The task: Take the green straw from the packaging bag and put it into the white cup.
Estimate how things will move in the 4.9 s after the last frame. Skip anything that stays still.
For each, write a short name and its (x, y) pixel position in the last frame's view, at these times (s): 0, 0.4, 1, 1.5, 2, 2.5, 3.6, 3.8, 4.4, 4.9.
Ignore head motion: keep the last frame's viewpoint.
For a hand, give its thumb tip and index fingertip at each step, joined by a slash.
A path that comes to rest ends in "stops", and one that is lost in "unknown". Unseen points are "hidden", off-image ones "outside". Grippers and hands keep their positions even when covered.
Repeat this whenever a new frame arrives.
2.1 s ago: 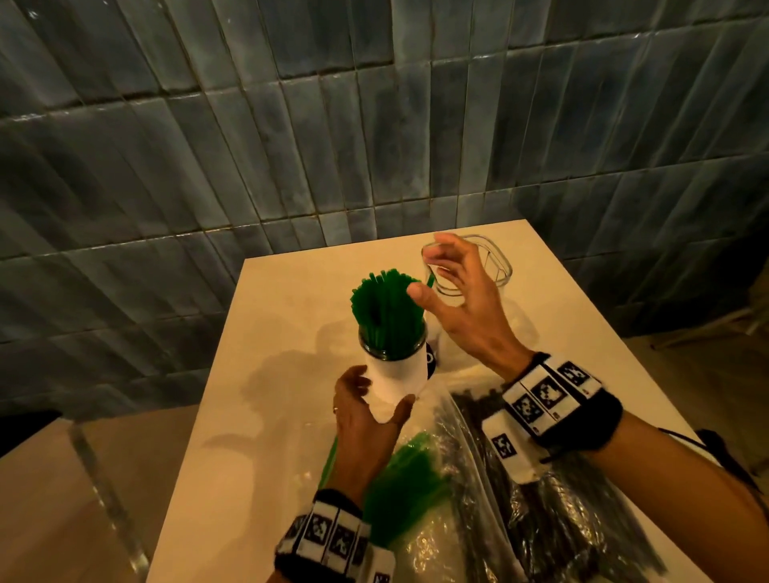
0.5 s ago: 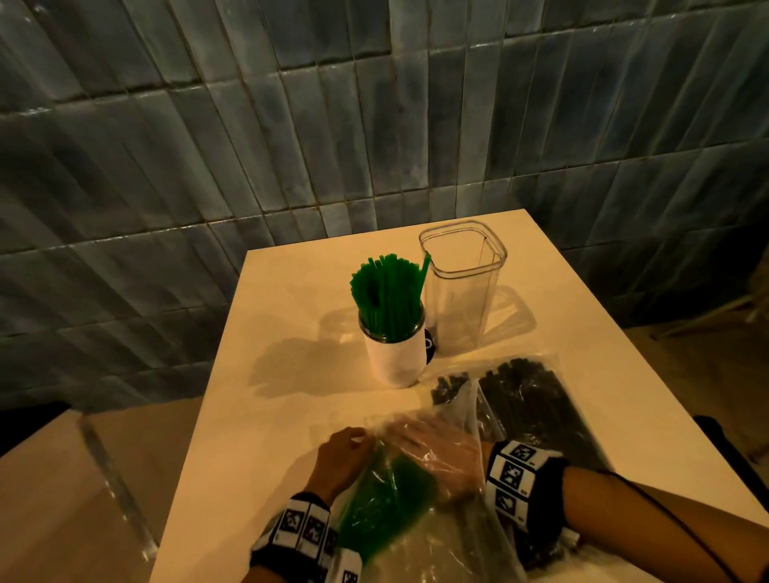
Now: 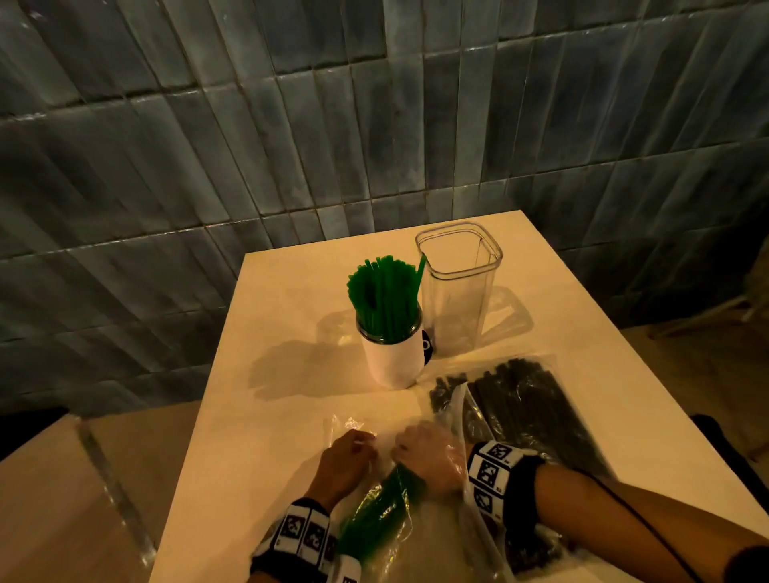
bunch of green straws: (382, 511) (429, 474) (502, 418) (454, 390) (388, 432) (392, 371) (456, 250) (396, 261) (472, 221) (407, 216)
clear bag for green straws: (415, 511) (417, 512) (373, 488) (369, 476) stops
left hand: (371, 438)/(377, 437) (420, 485)/(382, 417) (408, 509)/(339, 431) (397, 504)/(321, 419) (402, 444)/(387, 435) (425, 402)/(417, 410) (426, 334)/(343, 280) (429, 305)/(345, 258) (414, 281)/(359, 237) (382, 276)/(383, 263)

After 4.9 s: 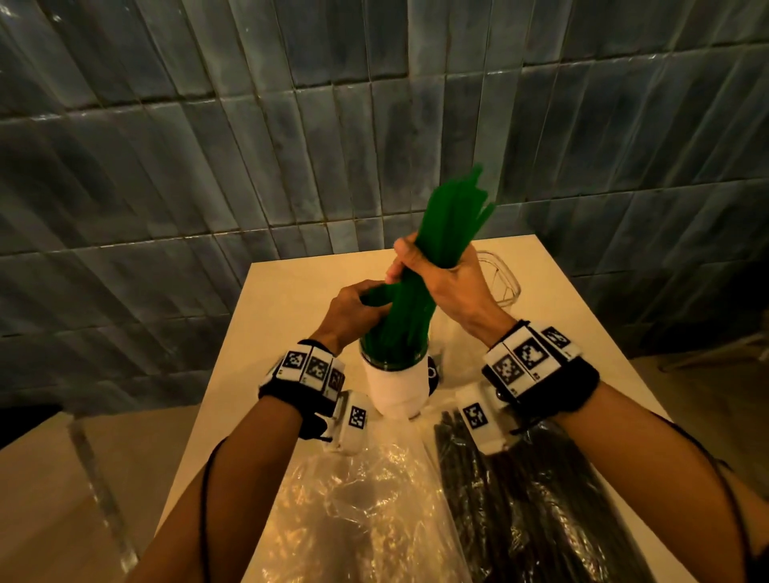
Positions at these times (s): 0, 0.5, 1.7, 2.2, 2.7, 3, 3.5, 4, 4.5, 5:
bunch of green straws: (430, 264) (426, 276) (402, 306) hidden hidden hidden hidden hidden hidden hidden
white cup: (398, 385) (398, 385) (400, 395) (400, 398) (401, 397) (400, 397) (401, 397) (400, 394) (373, 373) (371, 366)
left hand: (392, 303)/(393, 289) (386, 322)/(342, 289) (415, 370)/(373, 323) (412, 371)/(376, 319) (411, 371)/(375, 322) (418, 370)/(387, 335) (418, 371)/(383, 322) (414, 365)/(373, 319) (381, 343)/(340, 308) (350, 411)/(336, 393)
right hand: (396, 244)/(396, 258) (393, 257)/(391, 272) (368, 310)/(429, 235) (348, 323)/(356, 278) (363, 316)/(376, 273) (348, 338)/(354, 303) (355, 331)/(351, 296) (363, 320)/(361, 288) (348, 319)/(350, 273) (413, 461)/(429, 433)

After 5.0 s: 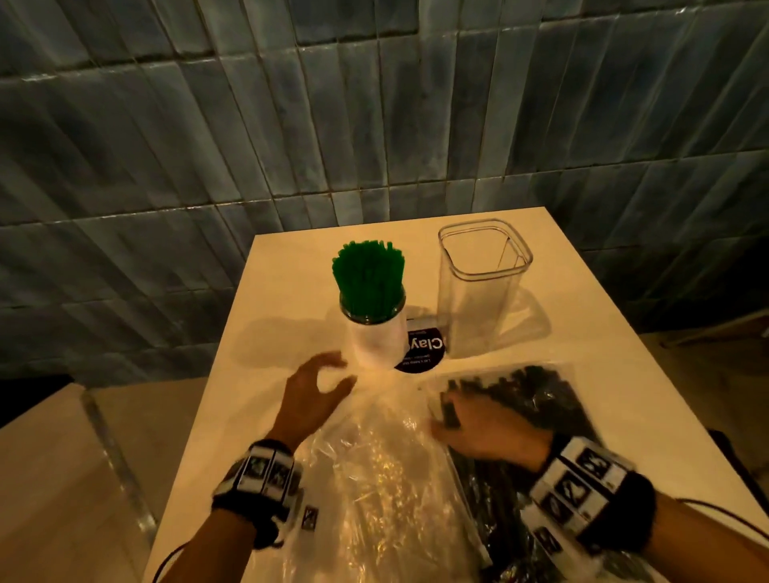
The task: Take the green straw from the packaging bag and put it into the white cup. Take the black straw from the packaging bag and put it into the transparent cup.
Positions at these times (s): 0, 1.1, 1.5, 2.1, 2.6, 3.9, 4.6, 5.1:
clear bag for green straws: (367, 499) (324, 532) (349, 512) (463, 464) stops
bag of black straws: (529, 469) (533, 490) (542, 481) (590, 492) (574, 466) (534, 443) (523, 448) (525, 450)
left hand: (358, 378)/(345, 361) (407, 554)/(353, 453) (423, 507)/(349, 441) (464, 370)/(470, 379) (447, 369)/(456, 378) (480, 424)/(453, 370) (542, 407)/(542, 418) (561, 382)/(556, 388)
right hand: (421, 425)/(437, 400) (417, 386)/(416, 374) (449, 374)/(443, 369) (468, 366)/(463, 364) (564, 346)/(553, 344) (587, 402)/(588, 388) (584, 424)/(563, 417) (542, 404)/(536, 392)

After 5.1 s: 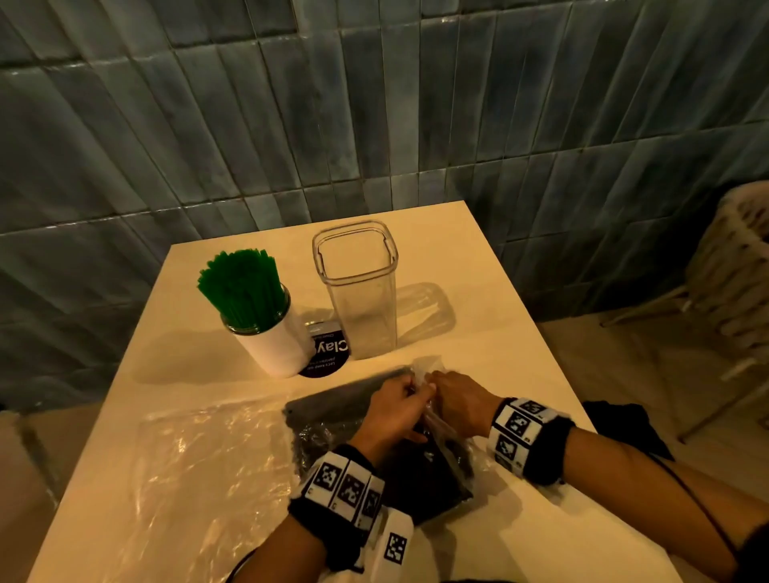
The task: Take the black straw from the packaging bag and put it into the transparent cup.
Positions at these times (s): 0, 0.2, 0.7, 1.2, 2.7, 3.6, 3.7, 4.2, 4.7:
bunch of black straws: hidden (424, 389) (453, 387) (530, 331) (380, 264) (368, 295) stops
left hand: (434, 379)/(433, 384) (425, 380)/(430, 386) (422, 393)/(422, 405) (436, 389)/(423, 403) (360, 287)/(336, 263) (451, 463)/(485, 422) (444, 464)/(483, 416) (443, 458)/(451, 429) (442, 451)/(440, 426)
right hand: (425, 400)/(425, 388) (424, 399)/(420, 387) (492, 379)/(478, 364) (587, 328)/(578, 301) (362, 191)/(370, 210) (481, 396)/(468, 386) (478, 405)/(469, 393) (447, 415)/(432, 392) (434, 409)/(427, 394)

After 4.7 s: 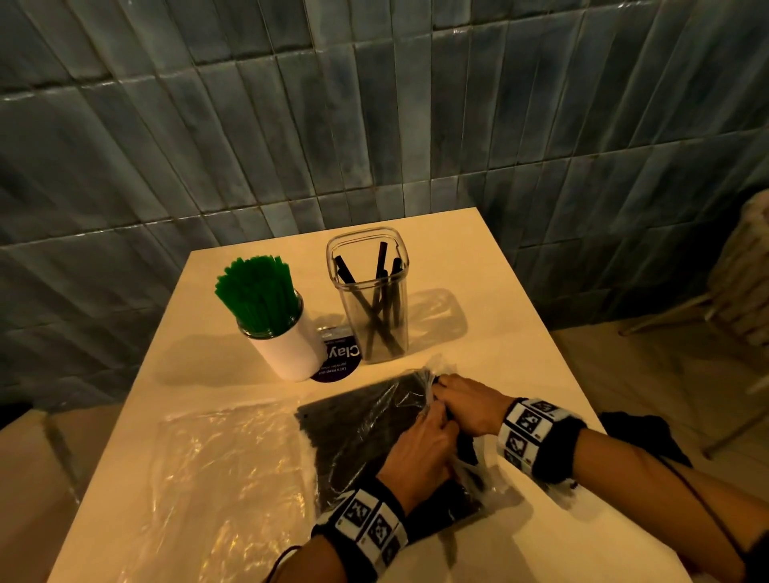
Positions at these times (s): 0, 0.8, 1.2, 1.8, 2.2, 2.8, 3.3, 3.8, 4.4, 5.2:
tall transparent cup: (373, 297) (373, 297) (373, 297) (373, 297) (373, 297) (373, 297) (373, 297) (374, 298) (378, 305) (403, 326)
bunch of black straws: (439, 403) (467, 406) (514, 385) (496, 388) (531, 346) (419, 371) (419, 355) (472, 144) (389, 293) (392, 336)
left hand: (452, 458)/(450, 433) (462, 459)/(448, 431) (465, 468)/(452, 444) (460, 462)/(450, 441) (463, 489)/(457, 425) (402, 389)/(394, 367) (437, 364)/(424, 347) (392, 302)/(314, 254) (391, 319)/(339, 258) (414, 358)/(368, 280)
right hand: (444, 415)/(437, 400) (493, 402)/(489, 391) (569, 366)/(567, 366) (548, 383)/(531, 362) (586, 339)/(568, 313) (457, 378)/(444, 330) (408, 310)/(420, 278) (491, 41)/(498, 67) (349, 279)/(363, 254) (364, 324)/(375, 300)

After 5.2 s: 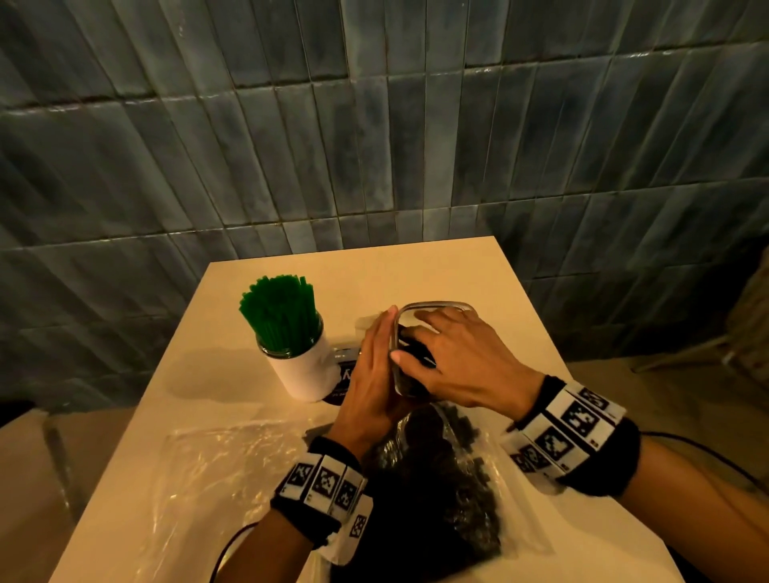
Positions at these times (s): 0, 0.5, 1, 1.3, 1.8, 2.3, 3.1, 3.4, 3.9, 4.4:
bag of black straws: (418, 495) (418, 495) (418, 495) (418, 495) (418, 495) (418, 495) (407, 501) stops
tall transparent cup: (423, 355) (426, 358) (407, 340) (395, 333) stops
bunch of black straws: (412, 364) (414, 384) (395, 362) (381, 349) (394, 347) (381, 337) stops
left hand: (437, 391)/(396, 309) (439, 398)/(393, 315) (412, 361)/(359, 299) (388, 343)/(350, 291) (407, 339)/(351, 281) (459, 436)/(432, 370) (441, 479)/(443, 464) (453, 469)/(448, 446) (459, 473)/(450, 456) (454, 466)/(444, 447)
right hand: (391, 354)/(399, 328) (406, 431)/(401, 373) (367, 372)/(377, 351) (355, 344)/(368, 334) (422, 331)/(414, 307) (507, 447)/(491, 455) (445, 467)/(439, 437) (448, 461)/(445, 428) (464, 457)/(455, 432) (481, 452)/(477, 433)

